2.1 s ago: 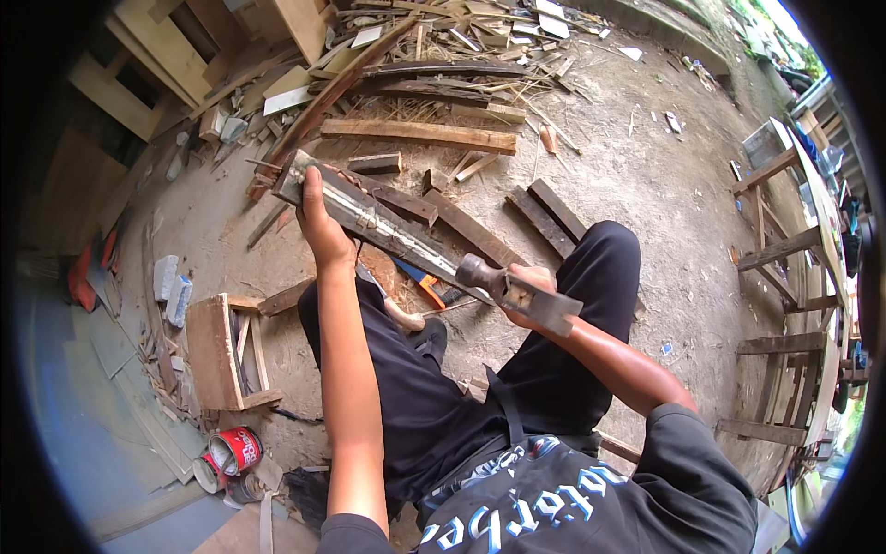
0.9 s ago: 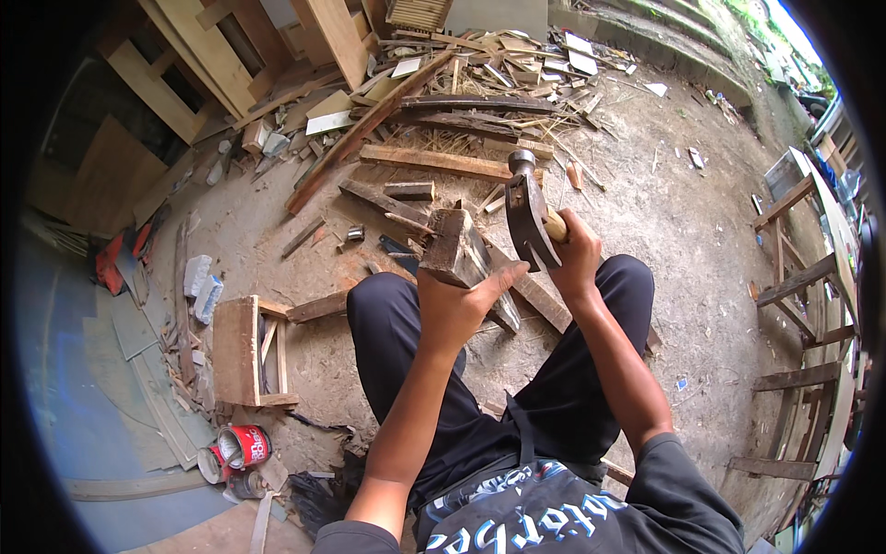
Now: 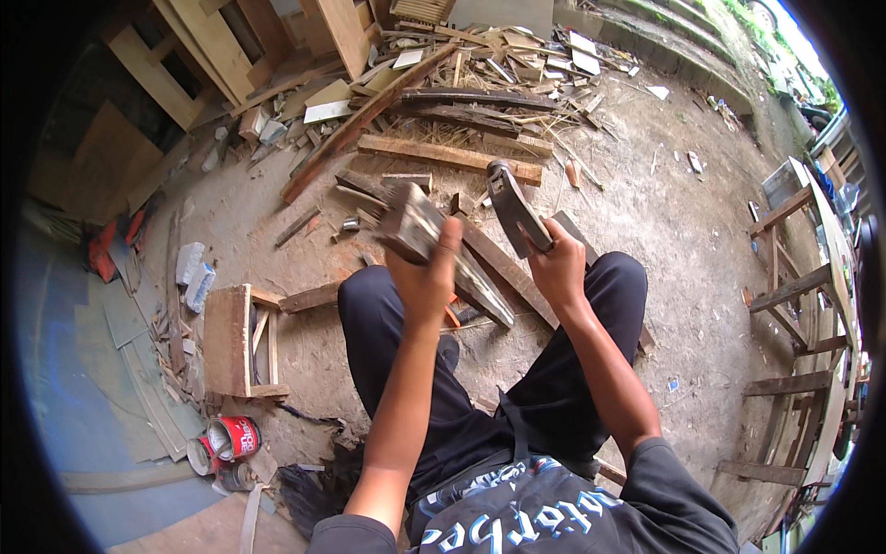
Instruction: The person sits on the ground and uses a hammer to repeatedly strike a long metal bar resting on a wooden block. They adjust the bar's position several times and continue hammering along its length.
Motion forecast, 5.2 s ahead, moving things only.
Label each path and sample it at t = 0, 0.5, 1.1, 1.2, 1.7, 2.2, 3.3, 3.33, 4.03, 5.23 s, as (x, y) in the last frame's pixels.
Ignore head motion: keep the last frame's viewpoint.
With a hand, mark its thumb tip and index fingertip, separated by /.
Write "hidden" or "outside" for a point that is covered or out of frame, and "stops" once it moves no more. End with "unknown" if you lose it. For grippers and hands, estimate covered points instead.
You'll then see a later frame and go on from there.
claw hammer with wooden handle: (529, 224) (518, 270) (501, 322) (494, 337) (475, 344) (472, 309) (479, 253) (483, 252) (549, 280) (483, 173)
long dark bar with white stripe: (446, 258) (402, 253) (391, 249) (387, 253) (395, 264) (386, 263) (407, 274) (406, 274) (356, 313) (327, 244)
left hand: (452, 221)/(432, 207) (343, 190)/(345, 186) (305, 223)/(360, 193) (295, 231)/(359, 201) (286, 230)/(337, 205) (273, 240)/(329, 208) (314, 254)/(346, 223) (312, 255)/(346, 224) (234, 320)/(276, 285) (210, 313)/(220, 293)
right hand: (525, 236)/(535, 234) (501, 281)/(515, 301) (502, 339)/(495, 328) (493, 351)/(486, 337) (511, 372)/(463, 353) (456, 334)/(466, 304) (455, 222)/(460, 243) (462, 221)/(466, 244) (547, 246)/(546, 264) (467, 149)/(474, 157)

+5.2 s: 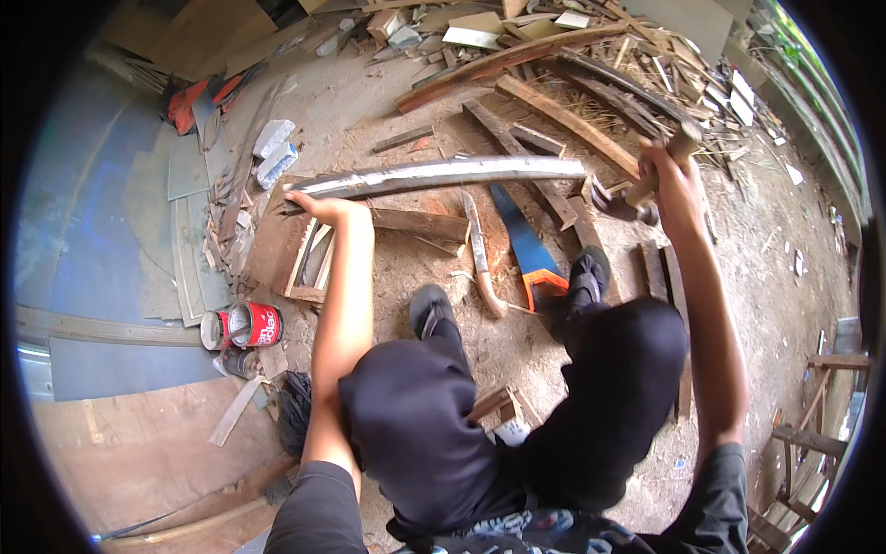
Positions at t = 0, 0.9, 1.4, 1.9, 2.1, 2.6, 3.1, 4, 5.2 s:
claw hammer with wooden handle: (648, 183) (527, 199) (537, 243) (528, 249) (539, 241) (529, 274) (526, 307) stops
long dark bar with white stripe: (440, 172) (472, 242) (472, 234) (474, 230) (476, 230) (474, 234) (471, 226) (467, 235) (467, 227)
left hand: (282, 200)/(302, 180) (374, 248)/(393, 260) (418, 255)/(415, 242) (416, 245)/(415, 238) (414, 245)/(415, 240) (412, 253)/(400, 224) (413, 249)/(405, 221) (421, 249)/(419, 237) (409, 274)/(406, 267)
right hand: (642, 148)/(645, 161) (512, 199)/(520, 198) (526, 242)/(530, 239) (515, 238)/(523, 246) (525, 228)/(531, 237) (521, 256)/(523, 268) (509, 303)/(515, 309) (498, 314)/(510, 317) (532, 306)/(535, 305)

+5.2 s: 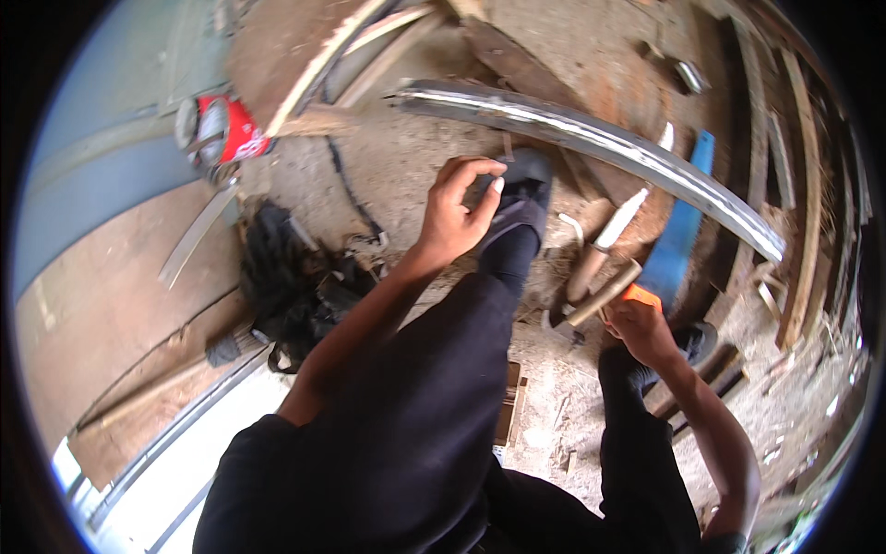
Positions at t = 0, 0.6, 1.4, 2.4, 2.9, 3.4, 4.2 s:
small nail: hidden hidden hidden hidden hidden (445, 15) (573, 170)
left hand: (491, 185)/(493, 171) (393, 190)/(389, 183) (402, 55)/(390, 70) (427, 69)/(422, 67) (424, 84)/(421, 69) (447, 34)/(442, 33) (532, 160)/(530, 145)
right hand: (607, 318)/(610, 316) (593, 298)/(597, 290) (679, 205)/(682, 162) (669, 208)/(678, 159) (671, 209)/(678, 158) (661, 207)/(686, 153) (588, 190)/(585, 177)

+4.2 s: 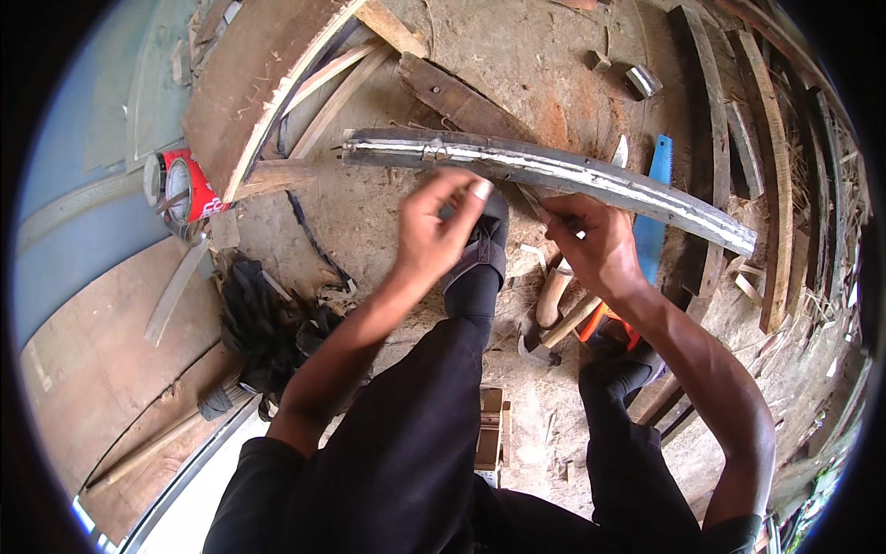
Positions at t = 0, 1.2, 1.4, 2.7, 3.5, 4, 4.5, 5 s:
claw hammer with wooden handle: (563, 327) (563, 327) (563, 327) (563, 327) (564, 322) (570, 317) (576, 358) (592, 354)
long dark bar with white stripe: (556, 169) (551, 168) (556, 172) (560, 164) (571, 162) stops
small nail: (530, 199) (519, 179) (519, 183) hidden (543, 157) (545, 150) (526, 147) (527, 155)
left hand: (486, 197)/(484, 180) (495, 183)/(494, 126) (508, 190)/(510, 149) (508, 177)/(518, 167) (537, 168)/(546, 158) (537, 159)/(542, 148) (521, 156)/(517, 150) (527, 162)/(521, 158)
right hand: (546, 219)/(544, 204) (540, 193)/(534, 179) (538, 192)/(535, 181) (561, 249)/(615, 203) (564, 335)/(564, 305) (560, 334)/(559, 319) (577, 365)/(583, 359) (594, 373)/(607, 353)

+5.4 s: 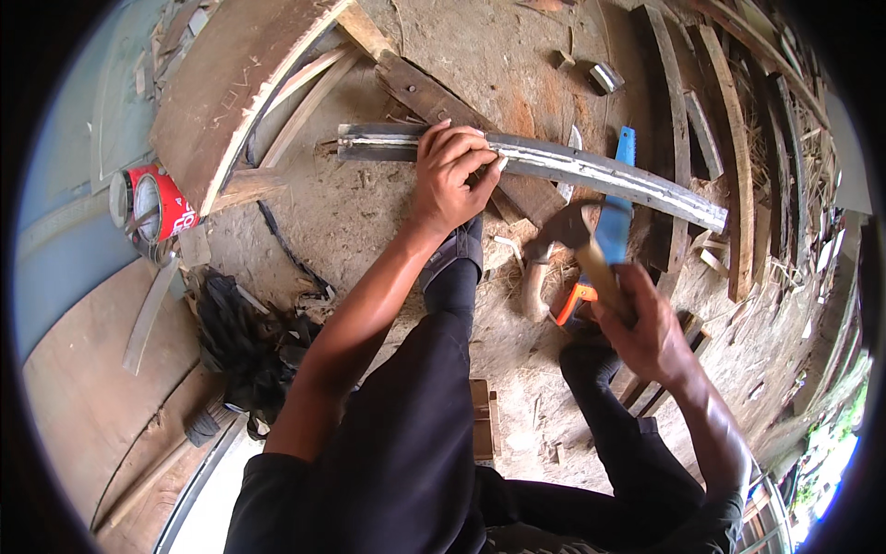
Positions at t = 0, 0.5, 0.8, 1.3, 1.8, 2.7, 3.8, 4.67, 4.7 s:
claw hammer with wooden handle: (592, 263) (513, 138) (504, 135) (503, 140) (499, 150) (465, 143) (489, 146) (566, 176) (567, 176)
long dark bar with white stripe: (540, 158) (533, 158) (531, 156) (531, 159) (529, 159) (521, 156) (524, 156) stops
left hand: (500, 164)/(494, 160) (502, 165)/(494, 161) (503, 164)/(495, 161) (504, 166)/(498, 160) (502, 167)/(493, 164) (507, 168)/(480, 173) (505, 182)/(480, 143) (488, 173)/(485, 159) (487, 172)/(484, 159)
right hand: (602, 311)/(603, 274) (563, 183)/(551, 128) (571, 185)/(549, 139) (558, 190)/(542, 137) (555, 188)/(539, 130) (551, 182)/(522, 123) (552, 188)/(542, 127) (586, 222)/(599, 181) (586, 222)/(599, 180)

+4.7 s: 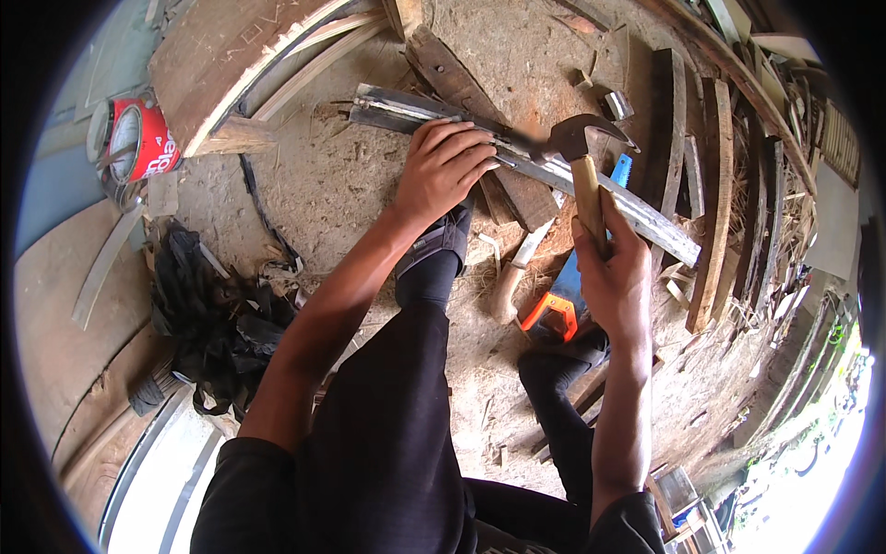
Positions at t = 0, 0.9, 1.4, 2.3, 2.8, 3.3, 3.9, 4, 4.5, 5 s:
claw hammer with wooden handle: (586, 183) (566, 143) (545, 142) (519, 142) (513, 150) (536, 128) (513, 131) (524, 129) (514, 126) (554, 123)
long dark bar with white stripe: (534, 159) (533, 152) (527, 155) (521, 159) (517, 157) (510, 147) (502, 149) (496, 146) (511, 151) (517, 150)
small nail: hidden (513, 145) (508, 152) (503, 155) (499, 157) (480, 145) stops
left hand: (489, 163)/(490, 149) (513, 158)/(512, 138) (513, 159)/(480, 108) (512, 162)/(452, 103) (511, 165)/(451, 104) (453, 85)/(447, 77) (468, 85)/(452, 74) (455, 83)/(424, 63) (399, 76)/(410, 81) (399, 75)/(411, 82)
right hand: (582, 228)/(598, 193) (570, 197)/(588, 145) (570, 195)/(563, 134) (557, 200)/(540, 137) (563, 204)/(539, 146) (564, 185)/(560, 130) (557, 184)/(541, 127) (556, 186)/(551, 130) (558, 183)/(537, 122) (587, 178)/(577, 120)

